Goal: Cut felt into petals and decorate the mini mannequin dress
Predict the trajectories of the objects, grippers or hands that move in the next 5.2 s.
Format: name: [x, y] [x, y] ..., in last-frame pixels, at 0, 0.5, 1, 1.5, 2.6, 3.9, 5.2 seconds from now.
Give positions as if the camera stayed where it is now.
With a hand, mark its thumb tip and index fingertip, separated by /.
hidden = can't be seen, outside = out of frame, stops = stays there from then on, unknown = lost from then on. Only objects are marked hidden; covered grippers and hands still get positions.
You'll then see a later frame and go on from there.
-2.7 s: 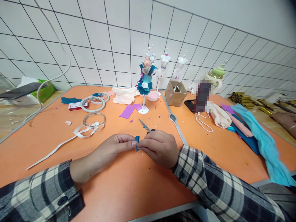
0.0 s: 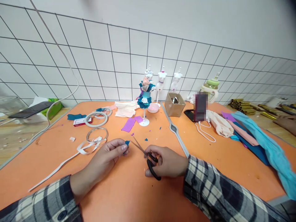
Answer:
small teal felt petal: [127, 143] [131, 147] [131, 148] [132, 150] [131, 144] [142, 148] [139, 148]
black-handled scissors: [146, 155] [146, 161] [146, 161] [146, 162] [150, 140] [145, 136] [145, 136]
left hand: [128, 148]/[127, 148] [132, 151]/[130, 151] [132, 152]/[131, 153] [134, 154]/[132, 156] [131, 145]/[134, 143] [140, 151]/[141, 151] [139, 147]/[140, 150]
right hand: [146, 175]/[145, 158] [144, 177]/[140, 163] [144, 175]/[140, 166] [142, 176]/[140, 168] [157, 148]/[156, 140] [142, 151]/[141, 142] [141, 150]/[143, 150]

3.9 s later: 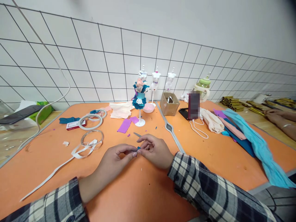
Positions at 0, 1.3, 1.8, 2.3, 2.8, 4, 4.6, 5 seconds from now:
right hand: [139, 151]/[137, 143] [138, 151]/[140, 151] [139, 151]/[139, 151] [138, 153]/[138, 148] [139, 152]/[138, 150] [138, 150]/[138, 145] [138, 147]/[140, 146] [139, 149]/[136, 146]

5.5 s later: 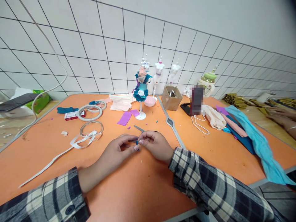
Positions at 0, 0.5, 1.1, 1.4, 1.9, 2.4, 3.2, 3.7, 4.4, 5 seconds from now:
left hand: [139, 146]/[140, 144] [139, 146]/[140, 144] [136, 143]/[136, 142] [137, 144]/[136, 143] [137, 144]/[139, 143] [140, 146]/[141, 145] [136, 143]/[136, 146] [136, 143]/[134, 146] [135, 141]/[136, 137] [138, 144]/[139, 146]

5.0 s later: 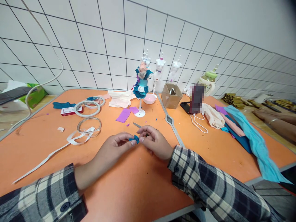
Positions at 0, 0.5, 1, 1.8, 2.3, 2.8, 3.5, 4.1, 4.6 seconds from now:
small teal felt petal: [135, 139] [134, 144] [137, 139] [134, 140] [135, 139] [139, 130] [144, 85] [148, 81] [152, 79]
left hand: [138, 142]/[138, 143] [137, 146]/[136, 149] [139, 145]/[140, 134] [139, 146]/[135, 147] [139, 143]/[136, 143] [133, 138]/[134, 135] [142, 105]/[143, 109] [145, 106]/[147, 107] [145, 108]/[148, 108]
right hand: [139, 140]/[139, 137] [138, 143]/[139, 143] [141, 138]/[142, 140] [138, 141]/[137, 138] [138, 139]/[140, 136] [142, 130]/[144, 131] [146, 85]/[145, 85] [151, 80]/[149, 82] [154, 80]/[153, 82]

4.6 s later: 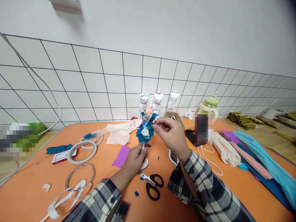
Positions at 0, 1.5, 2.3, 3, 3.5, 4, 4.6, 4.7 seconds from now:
small teal felt petal: [152, 125] [155, 122] [142, 177] stops
black-handled scissors: [150, 181] [150, 181] [148, 179] [153, 180] [157, 183] [157, 187] stops
small purple felt piece: hidden hidden hidden [134, 148] [129, 176] [111, 205] [114, 210] [114, 209]
left hand: [147, 148]/[150, 145] [147, 147]/[150, 144] [145, 146]/[146, 141] [136, 156]/[139, 148] [121, 178]/[125, 172] [108, 203]/[114, 190] [113, 200]/[118, 203] [113, 199]/[118, 203]
right hand: [154, 126]/[154, 126] [163, 125]/[155, 123] [151, 189]/[147, 187] [154, 184]/[150, 181] [151, 192]/[148, 175] [136, 181]/[131, 178] [170, 134]/[165, 132] [178, 125]/[174, 122]

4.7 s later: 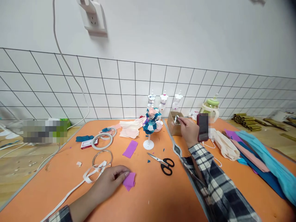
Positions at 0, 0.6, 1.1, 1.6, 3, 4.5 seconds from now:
thin tape roll: [102, 160] [102, 160] [104, 161] [102, 151] [136, 183] [129, 170]
long white tape backing strip: [83, 181] [83, 181] [103, 167] [106, 175] [83, 196] [86, 187]
left hand: [129, 173]/[132, 178] [120, 172]/[130, 168] [106, 171]/[102, 168] [104, 155]/[108, 148] [132, 202]/[138, 177] [128, 189]/[133, 182]
right hand: [180, 121]/[177, 118] [177, 131]/[177, 132] [168, 150]/[169, 150] [158, 160]/[158, 161] [141, 191]/[140, 186] [154, 177]/[151, 179]

